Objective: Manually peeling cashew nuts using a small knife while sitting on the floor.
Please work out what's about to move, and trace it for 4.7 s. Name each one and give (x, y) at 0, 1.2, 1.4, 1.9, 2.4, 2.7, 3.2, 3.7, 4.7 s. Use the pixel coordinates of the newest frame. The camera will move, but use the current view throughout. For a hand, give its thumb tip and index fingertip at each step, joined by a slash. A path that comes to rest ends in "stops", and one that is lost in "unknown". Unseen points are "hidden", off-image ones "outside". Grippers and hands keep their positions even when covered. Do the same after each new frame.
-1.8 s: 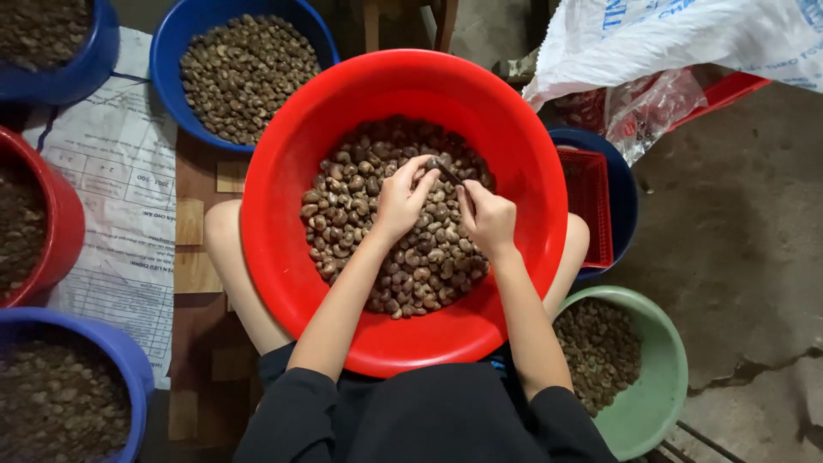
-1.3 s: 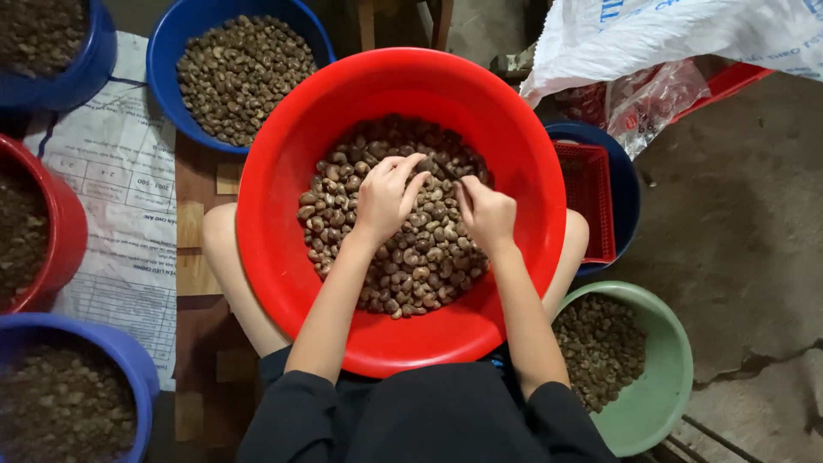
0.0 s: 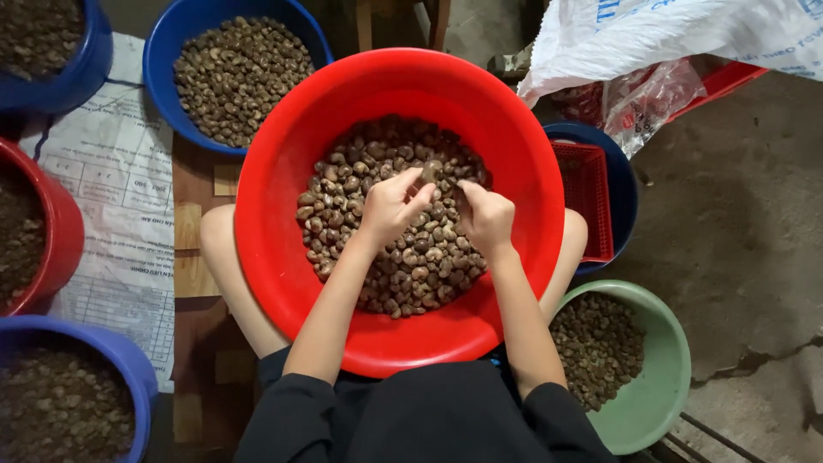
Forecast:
small dark knife: (455, 185) (459, 186) (460, 187) (452, 179) (522, 172) (617, 192) (491, 176) (449, 184) (462, 188)
brown cashew nut: (431, 171) (422, 168) (425, 171) (423, 172) (498, 182) hidden hidden hidden hidden
left hand: (437, 190)/(431, 185) (423, 175)/(427, 196) (424, 184)/(410, 202) (423, 185)/(406, 205) (427, 209)/(427, 195) (409, 202)/(404, 201) (405, 198)/(397, 193) (427, 177)/(436, 177) (425, 183)/(426, 182)
right hand: (459, 194)/(459, 184) (459, 187)/(452, 186) (459, 189)/(460, 181) (458, 187)/(458, 188) (496, 173)/(500, 172) (598, 169)/(641, 180) (482, 179)/(492, 169) (451, 193)/(454, 188) (463, 192)/(465, 186)

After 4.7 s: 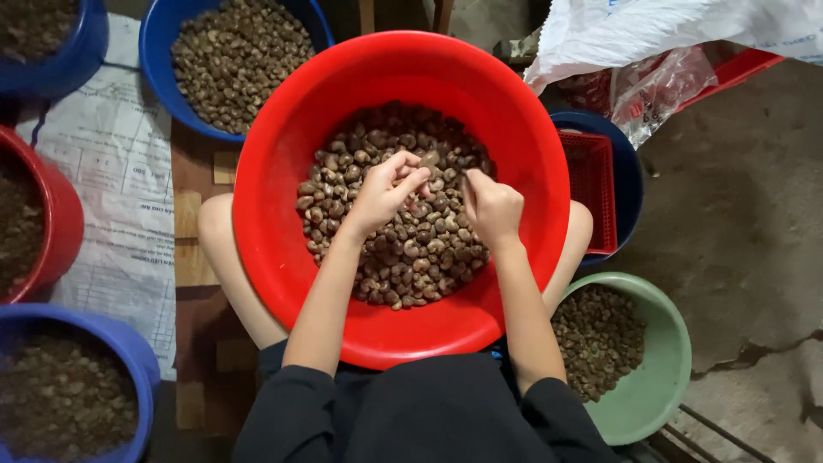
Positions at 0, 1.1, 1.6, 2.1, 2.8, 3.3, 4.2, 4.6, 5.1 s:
small dark knife: (463, 176) (455, 177) (467, 160) (463, 166) (478, 162) (619, 173) (477, 111) (499, 113) (470, 145)
brown cashew nut: (430, 159) (434, 163) (443, 172) (441, 171) (452, 179) hidden hidden hidden hidden
left hand: (426, 171)/(426, 170) (431, 176)/(430, 159) (431, 185)/(433, 167) (436, 180)/(441, 173) (441, 192)/(445, 178) (485, 259)/(493, 240) (378, 169)/(379, 153) (469, 184)/(473, 175) (418, 155)/(426, 154)
right hand: (464, 181)/(467, 175) (455, 181)/(460, 178) (466, 172)/(463, 177) (467, 179)/(460, 183) (458, 181)/(460, 165) (597, 151)/(638, 162) (469, 122)/(479, 116) (495, 131)/(502, 117) (473, 157)/(475, 154)

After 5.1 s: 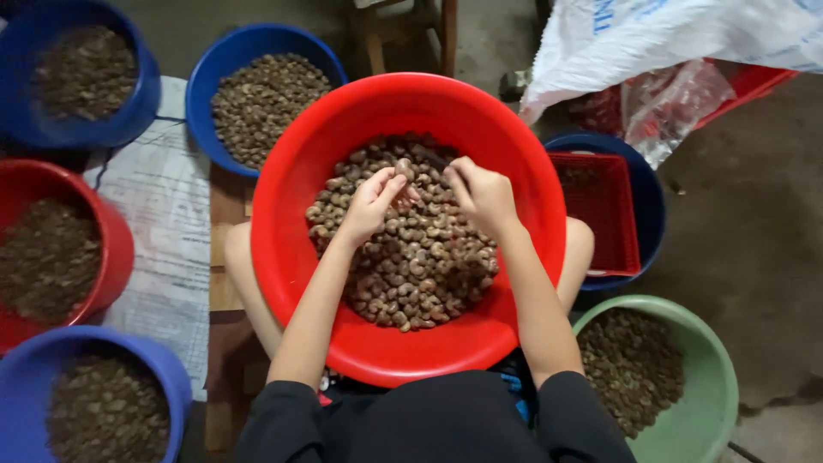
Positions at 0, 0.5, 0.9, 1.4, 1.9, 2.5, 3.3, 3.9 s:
small dark knife: (446, 165) (422, 179) (423, 182) (424, 175) (429, 172) (403, 188) (416, 178) (425, 188)
brown cashew nut: (404, 168) (382, 180) (381, 180) (392, 190) (404, 190) (379, 174) (399, 189) (390, 193)
left hand: (402, 177)/(411, 176) (379, 192)/(388, 188) (378, 192)/(388, 189) (389, 205)/(388, 187) (401, 200)/(401, 186) (375, 182)/(372, 168) (396, 199)/(404, 189) (390, 202)/(395, 190)
right hand: (449, 175)/(453, 173) (424, 187)/(423, 182) (427, 191)/(428, 184) (421, 182)/(427, 191) (414, 187)/(415, 187) (408, 197)/(411, 190) (402, 193)/(406, 187) (424, 194)/(423, 187)

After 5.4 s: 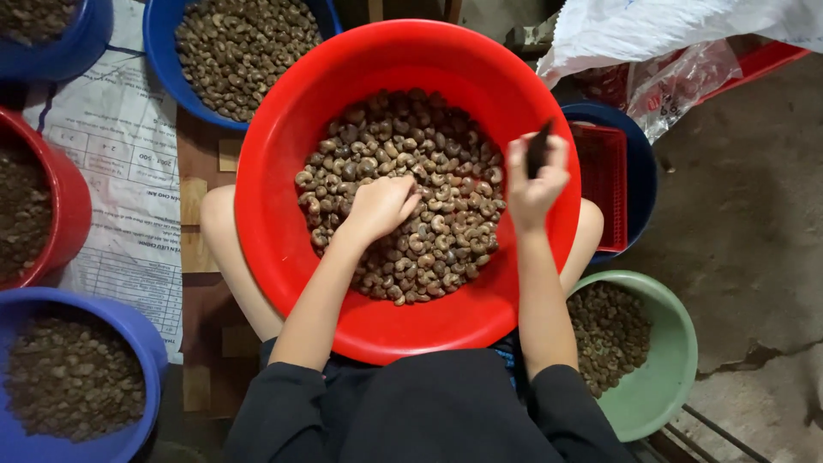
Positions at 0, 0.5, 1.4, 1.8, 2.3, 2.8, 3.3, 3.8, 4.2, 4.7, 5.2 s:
small dark knife: (538, 150) (452, 151) (449, 157) (443, 157) (439, 156) (441, 143) (429, 157) (430, 157) (429, 150) (450, 150) (445, 153)
brown cashew nut: hidden (426, 161) (406, 155) (407, 153) (419, 175) (424, 168) (393, 147) (407, 164) (418, 184) (421, 159) (415, 159)
left hand: (414, 197)/(407, 196) (423, 173)/(422, 158) (405, 167)/(400, 152) (405, 166)/(406, 155) (417, 190)/(421, 172) (420, 172)/(431, 184) (395, 159)/(400, 161) (407, 176)/(411, 178) (424, 197)/(420, 182) (418, 168)/(424, 159) (412, 168)/(419, 163)
right hand: (520, 139)/(528, 137) (442, 164)/(440, 158) (454, 166)/(454, 159) (451, 167)/(451, 159) (421, 171)/(427, 160) (433, 168)/(431, 155) (433, 169)/(432, 155) (437, 171)/(434, 169) (419, 175)/(421, 153) (440, 166)/(440, 165) (443, 163)/(449, 169)

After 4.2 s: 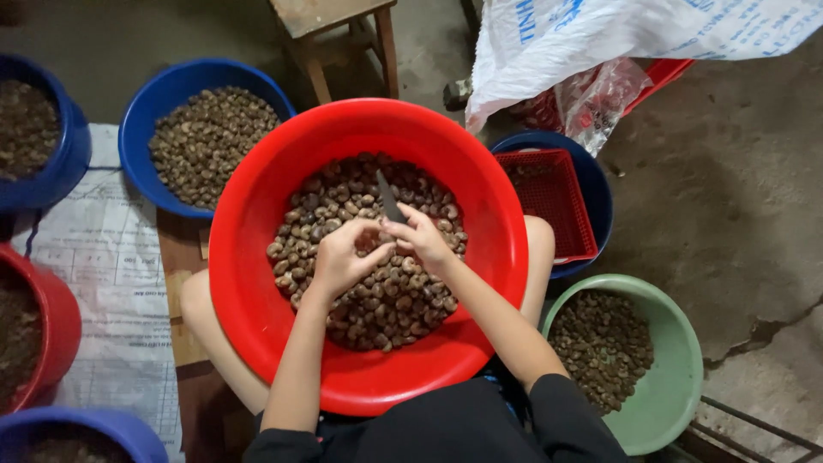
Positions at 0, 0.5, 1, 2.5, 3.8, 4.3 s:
small dark knife: (391, 202) (405, 200) (402, 203) (410, 212) (405, 202) (389, 217)
brown cashew nut: (385, 234) (378, 213) (370, 215) (367, 203) (394, 228) (366, 212)
left hand: (389, 246)/(383, 233) (376, 221)/(381, 212) (369, 223)/(375, 217) (362, 213)/(368, 210) (389, 236)/(386, 219) (367, 221)/(364, 207)
right hand: (385, 226)/(386, 206) (398, 215)/(400, 214) (401, 212)/(408, 216) (407, 215)/(414, 211) (403, 216)/(405, 228) (396, 224)/(404, 230)

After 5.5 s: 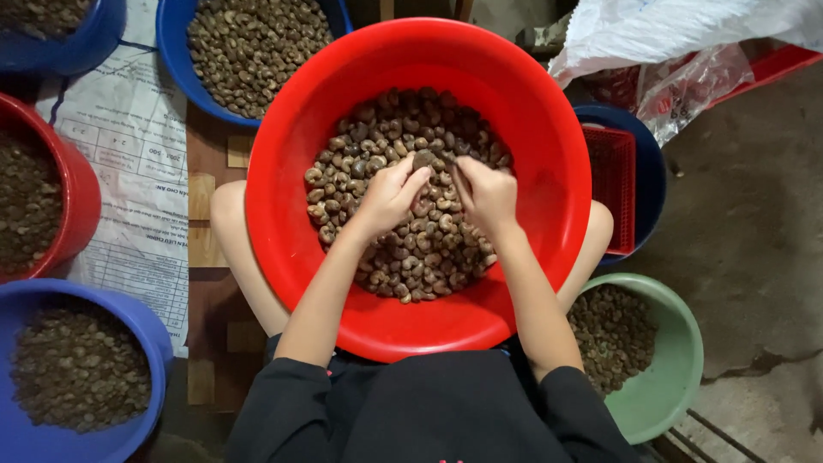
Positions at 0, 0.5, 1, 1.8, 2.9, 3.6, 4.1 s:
small dark knife: (449, 161) (447, 171) (565, 151) (472, 155) (459, 174) (456, 164) (442, 170)
left hand: (427, 172)/(425, 193) (427, 171)/(426, 184) (447, 194)/(436, 184) (426, 205)/(418, 204) (423, 174)/(424, 160) (434, 181)/(439, 170) (407, 165)/(404, 149)
right hand: (450, 171)/(452, 164) (445, 171)/(448, 165) (533, 137)/(542, 138) (473, 162)/(475, 157) (458, 178)/(458, 172) (439, 175)/(440, 176) (443, 176)/(454, 185)

